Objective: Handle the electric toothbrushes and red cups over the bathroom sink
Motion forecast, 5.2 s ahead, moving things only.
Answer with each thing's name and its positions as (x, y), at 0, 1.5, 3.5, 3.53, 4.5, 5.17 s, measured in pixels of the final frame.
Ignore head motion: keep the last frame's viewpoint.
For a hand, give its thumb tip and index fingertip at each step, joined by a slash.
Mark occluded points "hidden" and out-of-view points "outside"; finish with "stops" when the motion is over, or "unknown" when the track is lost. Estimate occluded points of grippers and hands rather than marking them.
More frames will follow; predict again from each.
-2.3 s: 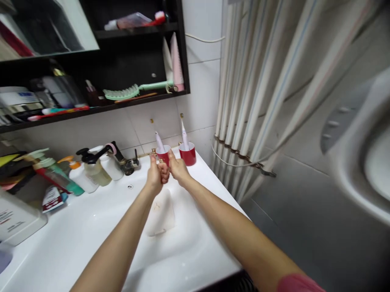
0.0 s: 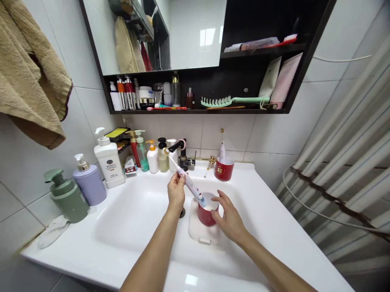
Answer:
pink electric toothbrush with cartoon print: (191, 186) (203, 206) (220, 194) (219, 194) (210, 213) (216, 209)
white toothbrush head: (170, 157) (180, 176) (200, 171) stops
white toothbrush head: (207, 171) (207, 171) (196, 168) (196, 168) (186, 176) hidden
left hand: (184, 175)/(184, 171) (188, 183)/(189, 183) unknown
right hand: (214, 211)/(210, 202) (210, 221)/(206, 220) (225, 205)/(217, 199) (224, 206)/(216, 200) (216, 223)/(210, 223) (218, 229)/(212, 219)

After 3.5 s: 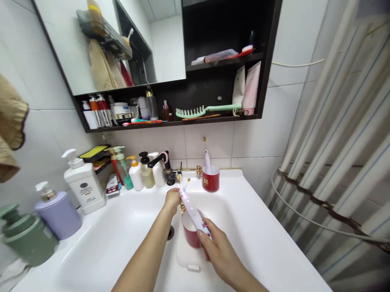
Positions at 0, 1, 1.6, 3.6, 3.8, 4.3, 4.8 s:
pink electric toothbrush with cartoon print: (195, 214) (187, 238) (194, 232) hidden (202, 226) (195, 232) (193, 230)
white toothbrush head: (180, 181) (163, 194) hidden hidden hidden (178, 189) (172, 188)
left hand: (182, 193)/(181, 193) (173, 197)/(171, 202) unknown
right hand: (198, 229)/(193, 221) (192, 250)/(188, 249) (193, 259)/(190, 244) unknown

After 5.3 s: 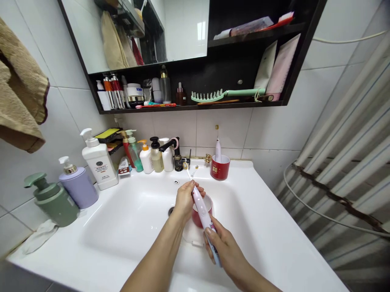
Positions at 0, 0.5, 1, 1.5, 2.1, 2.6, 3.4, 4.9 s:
red cup with gold ornament: (202, 213) (204, 216) (205, 219) (255, 191) (246, 174) stops
red cup with gold ornament: (220, 167) (220, 167) (220, 167) (220, 167) (223, 169) (211, 209) (208, 207) (208, 207)
pink electric toothbrush with cartoon print: (205, 219) (206, 179) (203, 194) (253, 166) (248, 156) stops
pink and blue electric toothbrush: (218, 151) (218, 151) (218, 151) (218, 151) (219, 150) (208, 187) (213, 190) (196, 209)
white toothbrush head: (188, 171) (208, 143) (203, 166) (255, 139) (250, 134) stops
white toothbrush head: (218, 132) (218, 132) (218, 132) (218, 132) (218, 132) (207, 160) (205, 146) (176, 178)
left hand: (197, 182)/(199, 186) (200, 204)/(203, 200) (199, 218)/(204, 217) (251, 187)/(255, 186) (225, 169)/(224, 164) (211, 210)/(213, 209) (191, 182)/(195, 180) (182, 184)/(183, 184)
right hand: (206, 226)/(200, 216) (202, 180)/(203, 174) (202, 194)/(200, 197) (250, 166)/(247, 167) (250, 155)/(248, 153) (214, 189)/(214, 182) (210, 188)/(206, 182) (199, 222)/(195, 222)

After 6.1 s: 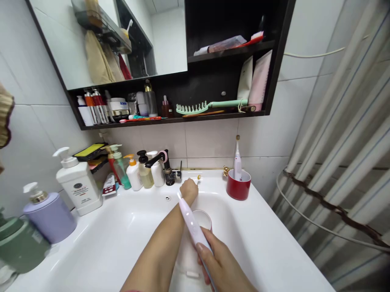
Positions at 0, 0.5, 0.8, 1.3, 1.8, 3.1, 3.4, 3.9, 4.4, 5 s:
red cup with gold ornament: (203, 223) (203, 223) (203, 223) (203, 223) (203, 223) (203, 223) (203, 223) (204, 238) (215, 186) (212, 182)
pink and blue electric toothbrush: (196, 234) (194, 235) (196, 238) (188, 251) (191, 256) (191, 253) (198, 207) (197, 211) (213, 163) (214, 162)
white toothbrush head: (187, 184) (187, 183) (177, 194) (167, 193) (167, 194) (172, 192) (200, 157) (193, 177) (213, 143) (215, 143)
left hand: (196, 185)/(194, 186) (187, 189)/(184, 189) (178, 191)/(177, 192) (170, 199)/(170, 202) (174, 201)/(173, 203) (181, 202)/(182, 206) (186, 208)/(187, 206) (196, 240)/(200, 244) (212, 186)/(214, 187) (205, 172)/(194, 155)
right hand: (197, 241)/(191, 234) (196, 244)/(191, 235) (195, 243)/(190, 237) (186, 254)/(181, 248) (188, 252)/(183, 250) (187, 251)/(185, 258) (193, 204)/(192, 205) (195, 209)/(196, 213) (210, 167)/(210, 166) (213, 162)/(217, 149)

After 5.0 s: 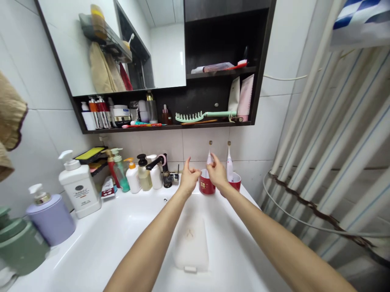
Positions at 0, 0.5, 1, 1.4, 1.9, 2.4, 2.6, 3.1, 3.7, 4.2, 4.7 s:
red cup with gold ornament: (235, 182) (235, 182) (235, 182) (233, 195) (200, 238) (193, 232) (194, 229) stops
pink electric toothbrush with cartoon print: (230, 167) (230, 167) (230, 167) (234, 174) (197, 212) (170, 208) (185, 222) (188, 230) (188, 238) (186, 232) (187, 239)
white toothbrush head: (229, 148) (229, 148) (229, 148) (232, 152) (191, 178) (147, 174) (160, 178) (168, 192) (166, 198) stops
left hand: (201, 173)/(191, 158) (200, 179)/(193, 165) (201, 170)/(213, 192) (209, 191)/(212, 202) (199, 204)/(198, 203) (163, 194)/(163, 191) (174, 200)/(175, 200) (174, 204)/(176, 204) (172, 204)/(172, 203) stops
right hand: (208, 164)/(211, 153) (214, 178)/(212, 165) (225, 173)/(227, 183) (233, 192)/(233, 193) (201, 241)/(202, 240) (194, 238)/(193, 234) (195, 233)/(192, 223) (191, 245)/(192, 254) (189, 244)/(189, 257) (187, 247)/(189, 254) (189, 246)/(189, 258)

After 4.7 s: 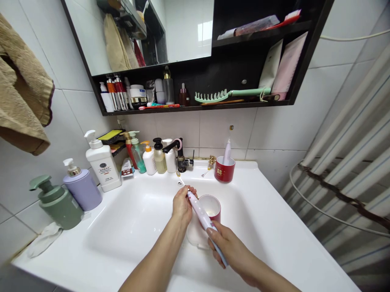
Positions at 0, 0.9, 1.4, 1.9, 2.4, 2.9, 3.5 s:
pink electric toothbrush with cartoon print: (205, 221) (203, 221) (213, 211) (218, 208) (215, 214) (208, 222) (211, 223)
white toothbrush head: (181, 178) (176, 178) (198, 170) stops
white toothbrush head: (206, 172) (206, 172) (206, 172) (198, 171) (189, 171) (181, 177) (186, 176)
left hand: (188, 187)/(188, 187) (181, 185)/(182, 185) (197, 178)/(197, 179) (205, 171)/(206, 173) (192, 179)/(192, 180) (188, 180)/(185, 184) (194, 182)/(193, 185)
right hand: (208, 227)/(208, 237) (207, 235)/(209, 245) (216, 222)/(212, 225) (217, 220)/(212, 219) (217, 225)/(213, 229) (210, 229)/(211, 241) (212, 228)/(214, 240)

